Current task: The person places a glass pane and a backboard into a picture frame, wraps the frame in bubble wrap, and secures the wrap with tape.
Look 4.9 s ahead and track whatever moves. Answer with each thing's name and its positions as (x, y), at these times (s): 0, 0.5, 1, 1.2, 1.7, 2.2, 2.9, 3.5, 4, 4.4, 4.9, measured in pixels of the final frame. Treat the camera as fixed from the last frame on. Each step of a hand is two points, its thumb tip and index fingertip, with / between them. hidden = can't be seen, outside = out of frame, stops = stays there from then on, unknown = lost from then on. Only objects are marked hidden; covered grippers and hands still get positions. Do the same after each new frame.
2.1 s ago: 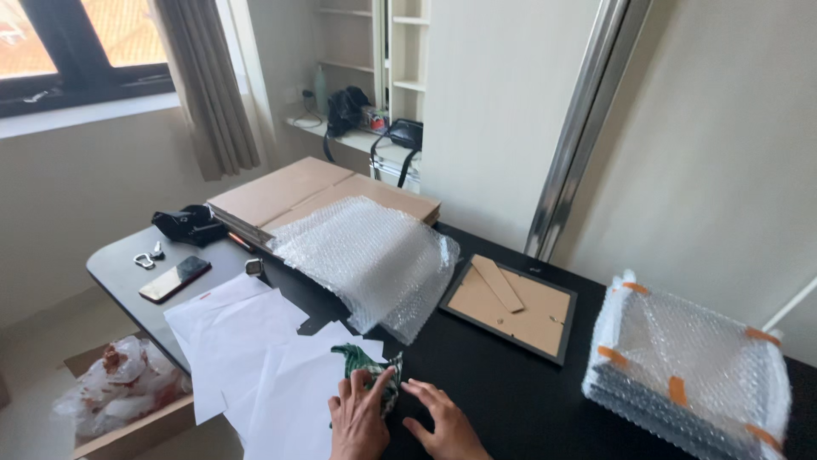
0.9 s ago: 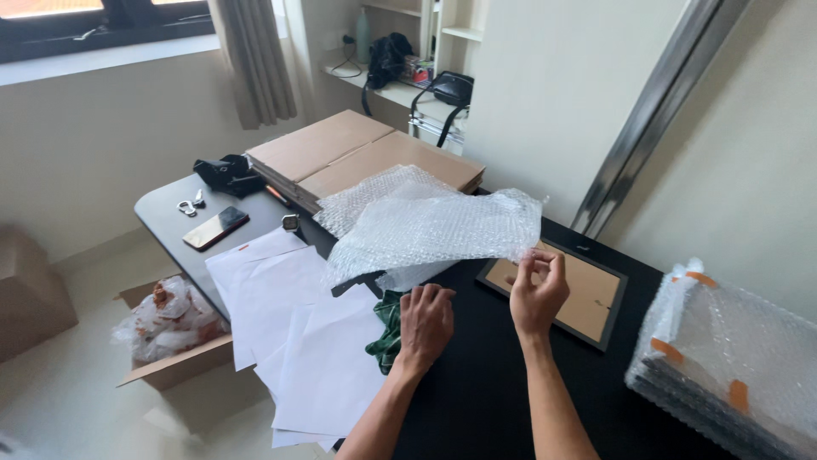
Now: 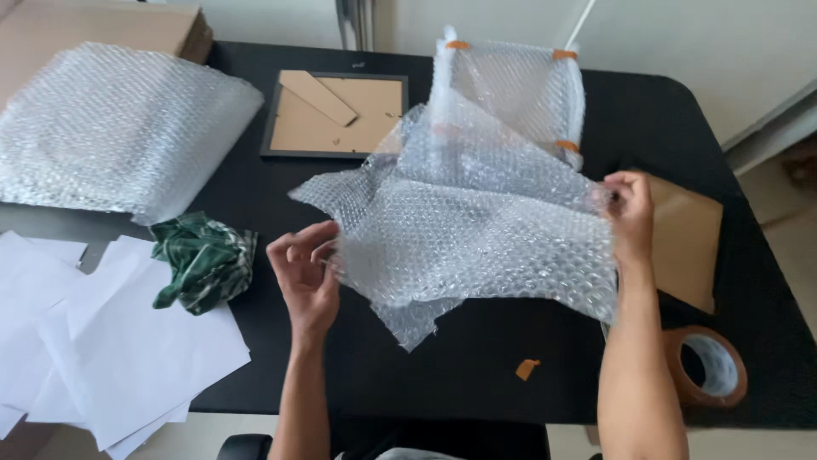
long bubble wrap sheet: (466, 230) (459, 248) (444, 255) (442, 261) (452, 284) (446, 239) (456, 167) (440, 205) (439, 216) (447, 228) (450, 226)
small wooden paintbrush: hidden hidden (584, 290) (584, 290) (584, 290) (584, 290) (584, 290) (584, 290) (584, 290) (581, 277) (600, 304)
left hand: (342, 257)/(304, 243) (405, 302)/(400, 289) (408, 302)/(398, 296) (408, 321)/(402, 313) (394, 292)/(385, 281) (388, 107)/(384, 127) (403, 102)/(370, 68) (402, 255)/(390, 257) (407, 314)/(404, 290) (429, 345)/(419, 320) (433, 322)/(420, 280)
right hand: (597, 194)/(615, 178) (559, 269)/(550, 213) (521, 357)/(524, 272) (533, 336)/(517, 303) (576, 303)/(600, 286) (543, 255)/(547, 210) (551, 75)/(557, 85) (462, 307)/(455, 291) (473, 328)/(469, 305) (555, 306)/(534, 283) (599, 316)/(587, 300)

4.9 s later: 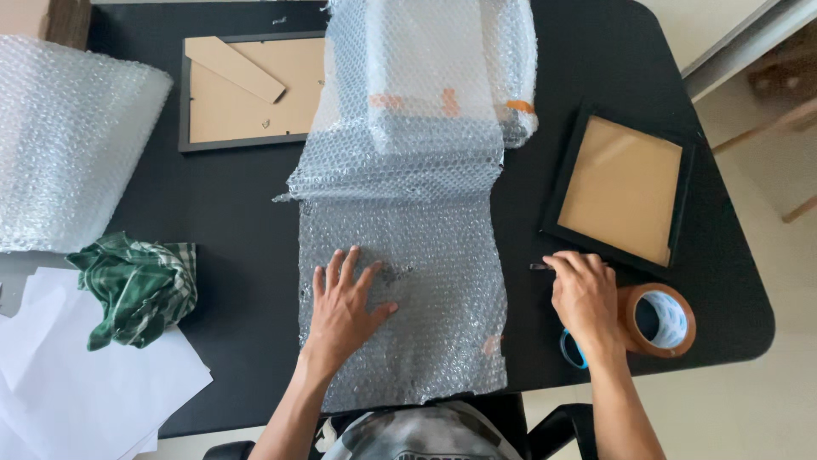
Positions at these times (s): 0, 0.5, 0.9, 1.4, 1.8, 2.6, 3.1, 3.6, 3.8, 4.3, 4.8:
long bubble wrap sheet: (402, 204) (403, 203) (403, 190) (409, 172) stops
black picture frame: (620, 189) (620, 189) (620, 189) (620, 189) (620, 189) (624, 190) (636, 204) (569, 272) (588, 310) (398, 300) (404, 282)
left hand: (395, 308)/(377, 266) (396, 247)/(376, 205) (394, 233)/(367, 176) (412, 260)/(388, 214) (426, 259)/(415, 215) (563, 196)/(553, 182) (541, 208)/(523, 203) (461, 298)/(451, 283) (452, 322)/(447, 284) (364, 269)/(372, 251) (318, 260)/(323, 257)
right hand: (559, 278)/(547, 263) (441, 267)/(453, 245) (433, 215)/(445, 187) (439, 274)/(445, 236) (467, 269)/(472, 232) (660, 231)/(675, 226) (691, 241)/(696, 231) (664, 328)/(627, 290) (606, 389)/(562, 322) (348, 357)/(361, 297) (465, 248)/(481, 232)

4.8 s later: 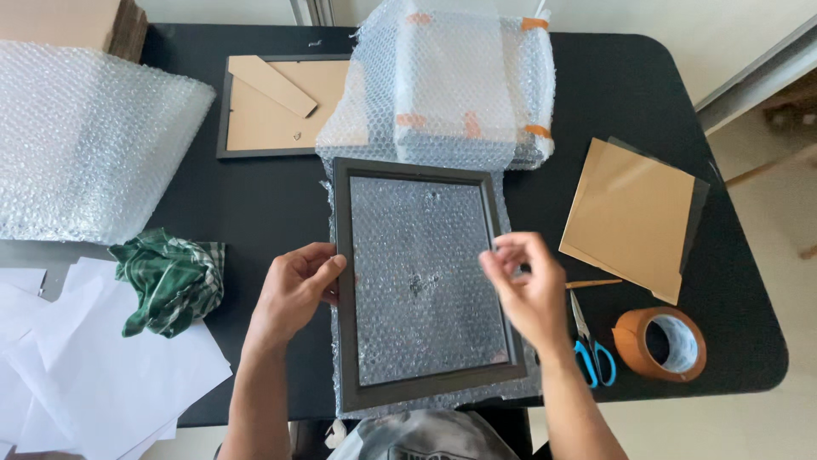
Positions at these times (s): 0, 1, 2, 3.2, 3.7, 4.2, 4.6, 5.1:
black picture frame: (425, 281) (433, 269) (445, 262) stops
clear glass pane: (638, 211) (638, 211) (638, 211) (637, 212) (640, 217) (525, 260) (445, 277) (433, 276)
left hand: (342, 260)/(346, 259) (369, 267)/(357, 260) (497, 256)/(488, 229) (561, 233)/(559, 224) (549, 241)/(540, 228) (442, 331)/(427, 316) (390, 356)/(375, 347) (383, 353)/(371, 344)
right hand: (481, 257)/(496, 243) (488, 273)/(499, 250) (609, 249)/(626, 237) (676, 251)/(678, 248) (690, 260)/(687, 251) (592, 316)/(591, 290) (510, 315)/(509, 284) (497, 309)/(493, 282)

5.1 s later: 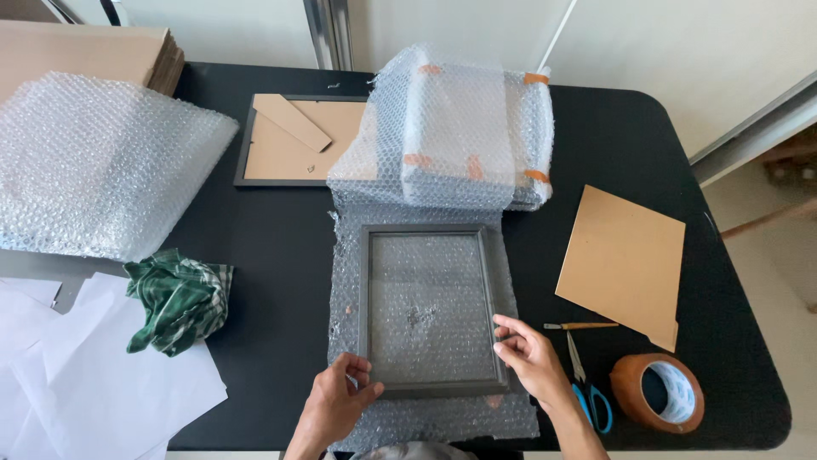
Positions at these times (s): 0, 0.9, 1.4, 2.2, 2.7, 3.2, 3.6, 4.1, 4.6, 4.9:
clear glass pane: (433, 309) (432, 308) (430, 305) (429, 303) (468, 289) stops
brown backboard with stand: (623, 263) (623, 263) (623, 263) (623, 263) (623, 263) (624, 262) (622, 258) (662, 241) (564, 279) (438, 306)
left hand: (379, 385)/(368, 375) (379, 382)/(368, 372) (382, 384)/(367, 377) (386, 390)/(375, 372) (434, 367)/(431, 356) (565, 298)/(564, 271) (577, 281)/(570, 256) (587, 274)/(585, 262) (539, 318)/(565, 284) (409, 341)/(425, 318)
right hand: (495, 346)/(492, 318) (494, 345)/(492, 316) (492, 351)/(497, 318) (486, 365)/(491, 332) (498, 361)/(496, 336) (671, 303)/(688, 293) (669, 301)/(686, 296) (727, 298)/(737, 270) (609, 396)/(609, 357) (458, 407)/(446, 374)

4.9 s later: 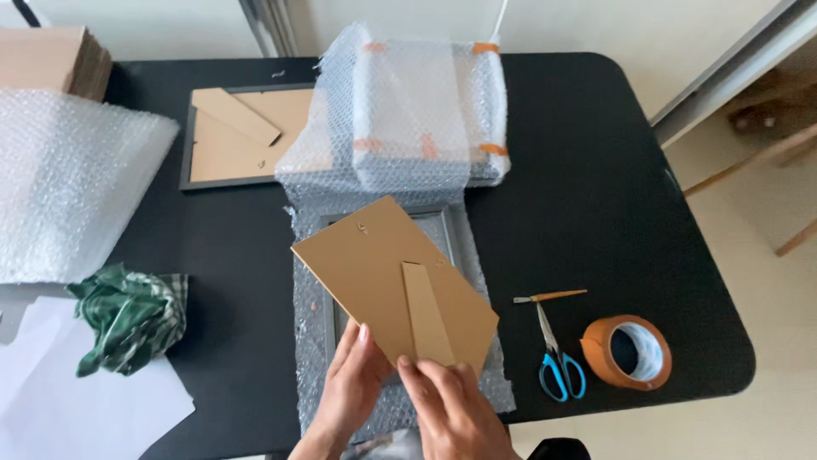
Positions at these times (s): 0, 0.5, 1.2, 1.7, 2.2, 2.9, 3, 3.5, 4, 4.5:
long bubble wrap sheet: (377, 192) (377, 192) (377, 192) (377, 192) (377, 192) (377, 192) (377, 192) (370, 206) stops
black picture frame: (396, 281) (396, 281) (396, 281) (385, 293) (385, 294) (388, 296) stops
brown backboard with stand: (396, 291) (385, 309) (388, 295) stops
left hand: (366, 331)/(383, 306) (319, 298)/(324, 293) (337, 285)/(328, 276) (323, 311)/(312, 295) (330, 319)/(321, 305) (329, 319)/(326, 307) (330, 322)/(326, 308) (392, 447)/(379, 417) (388, 442)/(384, 424) (388, 441)/(382, 423)
right hand: (420, 393)/(404, 361) (449, 332)/(465, 291) (451, 329)/(456, 295) (451, 331)/(456, 301) (439, 337)/(446, 307) (443, 336)/(449, 305) (446, 337)/(450, 309) (423, 443)/(422, 402) (421, 438)/(421, 401) (426, 437)/(428, 388)

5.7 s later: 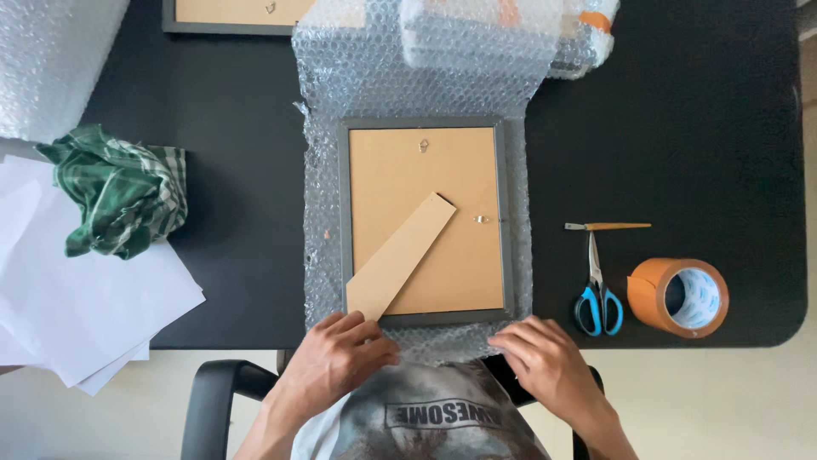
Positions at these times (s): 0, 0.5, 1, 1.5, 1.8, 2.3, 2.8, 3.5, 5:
long bubble wrap sheet: (419, 102) (422, 112) (422, 118) (421, 118) (421, 114) (418, 112) (418, 113) (424, 108) (437, 164)
black picture frame: (425, 221) (424, 240) (423, 237) (424, 236) (424, 236) (424, 236) (424, 235) (429, 238) (466, 289)
brown backboard with stand: (425, 221) (424, 240) (422, 237) (424, 236) (424, 236) (424, 236) (424, 235) (429, 238) hidden
left hand: (398, 354)/(389, 354) (392, 366)/(384, 364) (371, 371)/(378, 370) (373, 321)/(362, 318) (363, 313)/(337, 318) (355, 349)/(334, 318) (357, 347)/(333, 314) (309, 326)/(329, 319) (288, 339)/(295, 295)
right hand: (502, 349)/(493, 343) (500, 369)/(492, 365) (528, 370)/(513, 367) (508, 330)/(522, 330) (507, 331)/(528, 316) (507, 325)/(516, 314) (485, 357)/(513, 315) (530, 326)/(539, 316) (645, 297)/(631, 274)

